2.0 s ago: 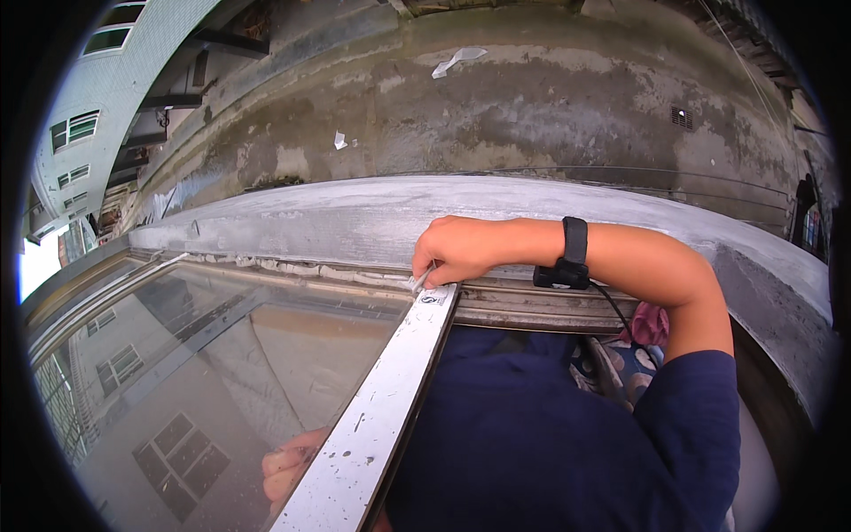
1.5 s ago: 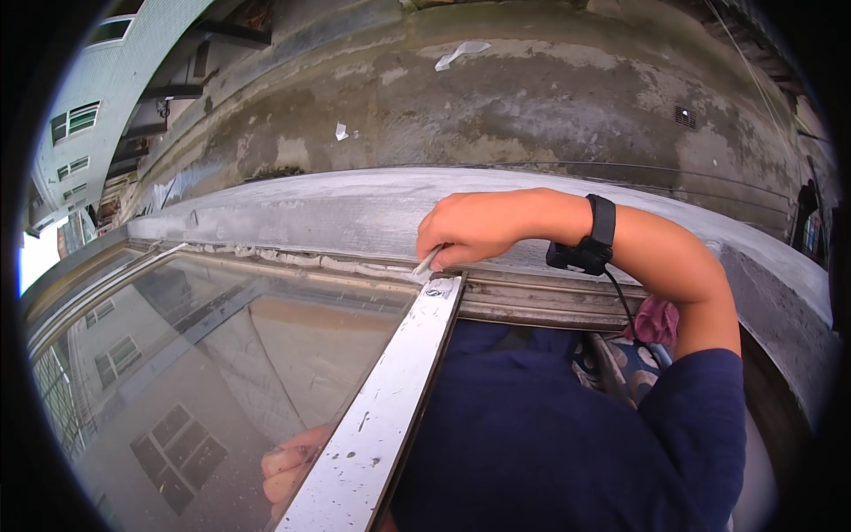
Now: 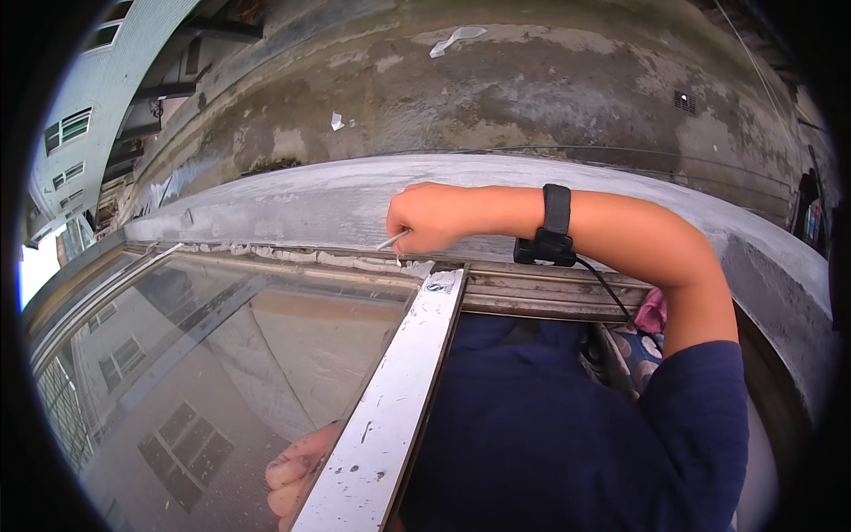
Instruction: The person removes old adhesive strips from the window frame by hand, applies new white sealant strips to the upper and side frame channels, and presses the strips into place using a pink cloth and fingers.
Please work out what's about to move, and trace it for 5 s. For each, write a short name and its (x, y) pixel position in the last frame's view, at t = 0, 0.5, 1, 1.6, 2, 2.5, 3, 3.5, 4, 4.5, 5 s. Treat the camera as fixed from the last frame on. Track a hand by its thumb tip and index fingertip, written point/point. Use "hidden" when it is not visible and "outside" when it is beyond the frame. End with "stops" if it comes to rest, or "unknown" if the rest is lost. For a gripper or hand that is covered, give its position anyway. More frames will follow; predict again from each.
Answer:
small metal scraper tool: (391, 241) (383, 253) hidden hidden hidden hidden hidden hidden (319, 252) hidden hidden
left hand: (362, 448)/(345, 462) (342, 452)/(330, 458) (366, 451)/(337, 461) (357, 455)/(325, 454) (353, 464)/(326, 461) (345, 467)/(325, 463) (340, 469)/(327, 465) (335, 468)/(327, 465) (317, 467)/(319, 465) outside/(361, 493) outside/(364, 502)
right hand: (397, 252)/(412, 240) (391, 260)/(401, 254) (378, 267)/(404, 257) (378, 264)/(386, 255) (367, 263)/(393, 256) (360, 266)/(378, 262) (353, 256)/(388, 255) (348, 262)/(372, 258) (323, 245)/(351, 240) (317, 229)/(344, 227) (309, 237)/(332, 234)

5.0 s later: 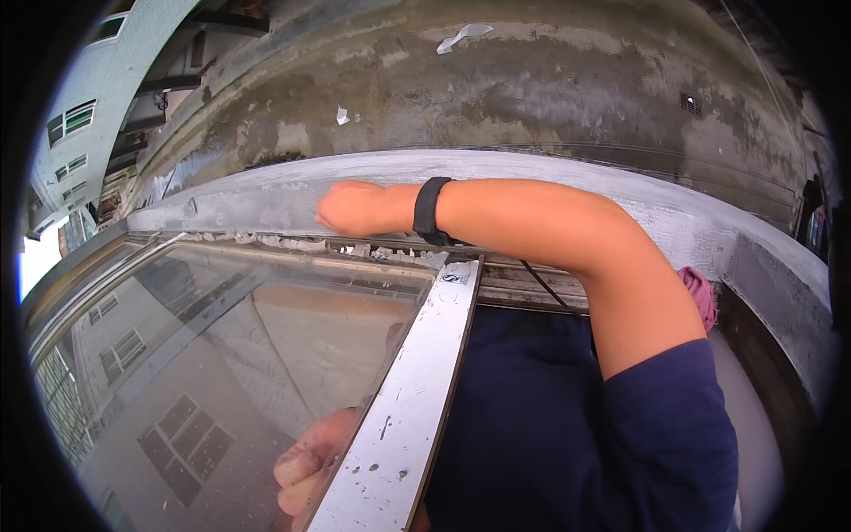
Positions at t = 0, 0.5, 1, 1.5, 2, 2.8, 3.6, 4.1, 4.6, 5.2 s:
left hand: outside/(378, 501) outside/(373, 493) outside/(372, 488) outside/(373, 493) outside/(374, 495) outside/(379, 494) outside/(361, 483) outside/(363, 483) (306, 487)/(334, 478) outside/(388, 522)
right hand: (317, 225)/(341, 222) (308, 225)/(330, 220) (304, 230)/(322, 225) (282, 247)/(307, 243) (269, 239)/(289, 235) (257, 243)/(269, 241) (256, 234)/(258, 234) (238, 243)/(249, 243) (235, 223)/(241, 223) (233, 224)/(234, 223)

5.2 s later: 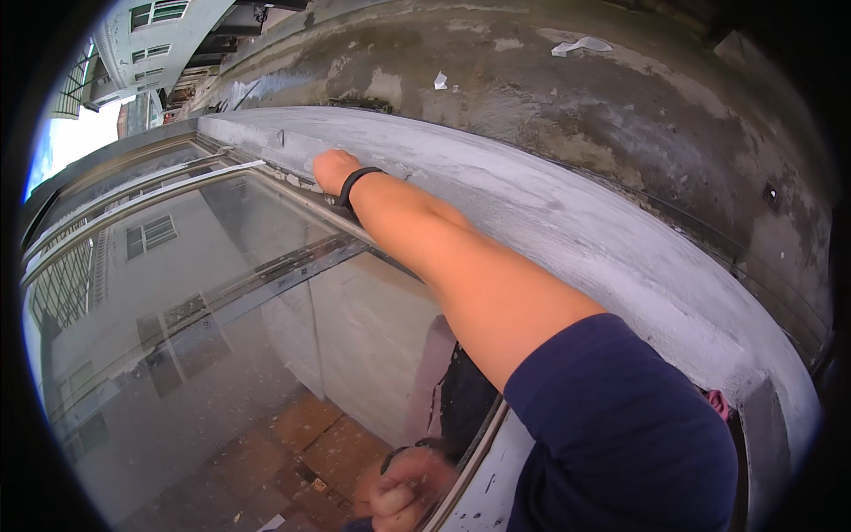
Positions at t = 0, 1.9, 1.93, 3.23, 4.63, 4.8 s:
small metal scraper tool: hidden (434, 188) (453, 201) (521, 222) hidden hidden
left hand: outside/(423, 528) (447, 494)/(408, 478) (448, 492)/(406, 475) (425, 430)/(416, 429) (285, 468)/(296, 470) (303, 418)/(317, 423)
right hand: (324, 174)/(325, 173) (449, 189)/(465, 190) (464, 202)/(478, 201) (530, 240)/(525, 230) (437, 294)/(447, 267) (449, 274)/(456, 258)

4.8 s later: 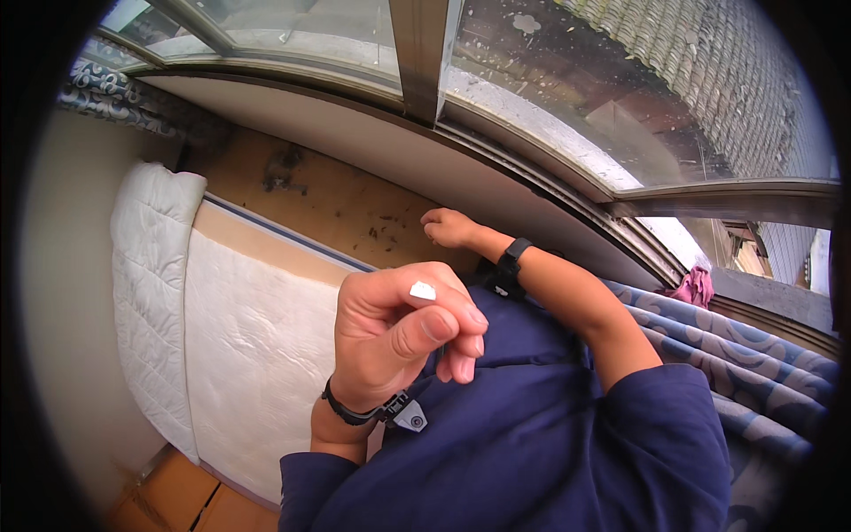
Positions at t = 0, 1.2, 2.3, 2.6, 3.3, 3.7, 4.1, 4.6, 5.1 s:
left hand: (437, 318)/(470, 324) (371, 220)/(371, 234) (609, 392)/(621, 364) (445, 151)/(435, 156) (437, 108)/(406, 121) (431, 110)/(401, 121) (433, 112)/(410, 113) (434, 112)/(406, 122) (430, 114)/(403, 125)
right hand: (426, 231)/(425, 220) (417, 221)/(403, 229) (690, 268)/(708, 264) (658, 262)/(666, 256) (437, 121)/(425, 130) (437, 122)/(427, 129) (438, 127)/(429, 128) (442, 128)/(430, 137) (443, 129)/(434, 129)

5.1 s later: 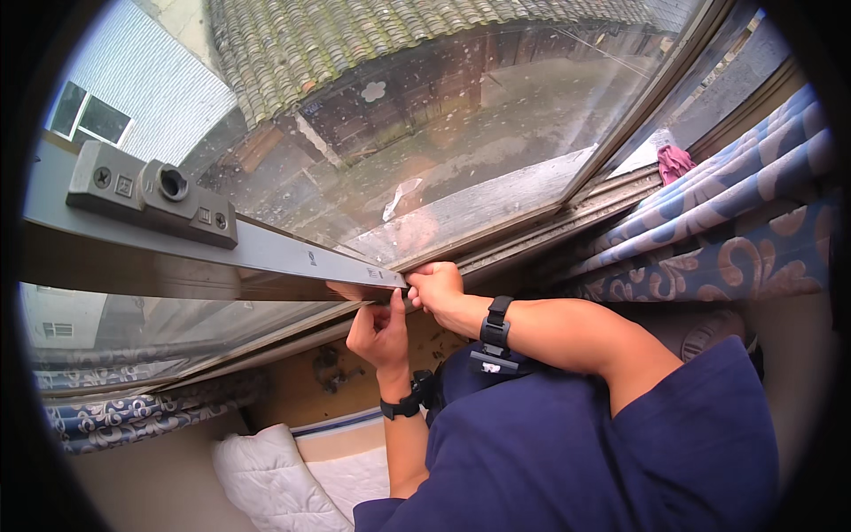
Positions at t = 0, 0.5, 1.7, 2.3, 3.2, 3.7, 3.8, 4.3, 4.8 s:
old whitish adhesive strip: (396, 279) (396, 279) (396, 279) (396, 279) (396, 279) (396, 279) (396, 279) (396, 279) (416, 275)
left hand: (394, 290)/(387, 312) (384, 300)/(389, 318) (417, 315)/(416, 327) (422, 299)/(435, 290) (425, 274)/(439, 267) (422, 275)/(427, 268) (424, 278)/(427, 271) (423, 288)/(427, 280) (422, 295)/(420, 310)
right hand: (411, 278)/(406, 282) (409, 274)/(412, 283) (408, 277)/(410, 291) (421, 276)/(423, 286) (435, 265)/(439, 279) (438, 268)/(441, 272) (441, 268)/(439, 259) (419, 277)/(424, 285) (421, 276)/(428, 286)

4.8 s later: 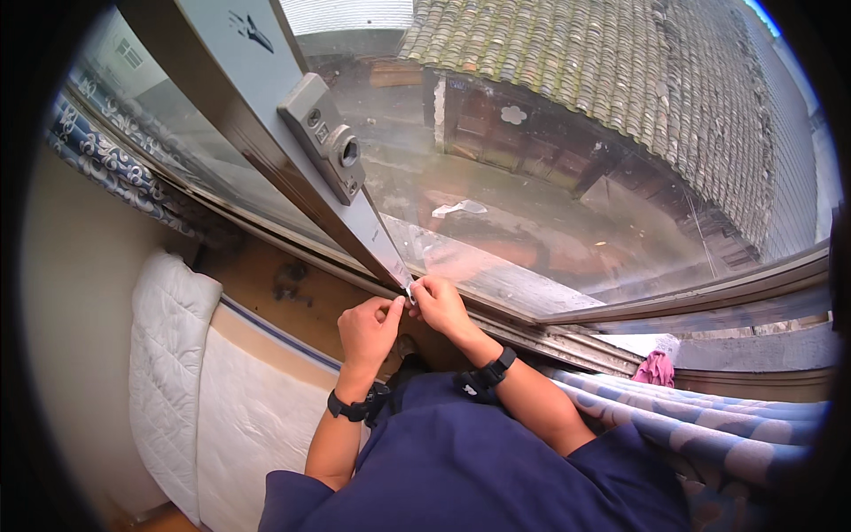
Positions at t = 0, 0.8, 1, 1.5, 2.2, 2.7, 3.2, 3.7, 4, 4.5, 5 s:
small metal scraper tool: (411, 298) (424, 300) (427, 300) (436, 306) (441, 319) (445, 324) (447, 328) (428, 319) (422, 323) (428, 315) (427, 309)
old whitish adhesive strip: (407, 285) (406, 284) (408, 286) (410, 288) (411, 297) (419, 299) (410, 298) (406, 290) (401, 295) (389, 286) (373, 280)
left hand: (401, 296)/(391, 304) (403, 277)/(386, 294) (405, 277)/(387, 294) (404, 278)/(389, 293) (411, 284)/(415, 298) (412, 285)/(417, 287) (414, 305)/(412, 304) (412, 287)/(392, 289) (410, 286)/(390, 289) (407, 283)/(384, 288) (401, 279)/(377, 285)
right hand: (413, 284)/(411, 294) (421, 286)/(419, 301) (426, 287)/(421, 300) (432, 292)/(432, 307) (436, 303)/(444, 321) (437, 288)/(440, 298) (416, 279)/(414, 299) (423, 273)/(427, 292) (424, 272)/(416, 286) (418, 277)/(409, 287) (417, 281)/(409, 290)

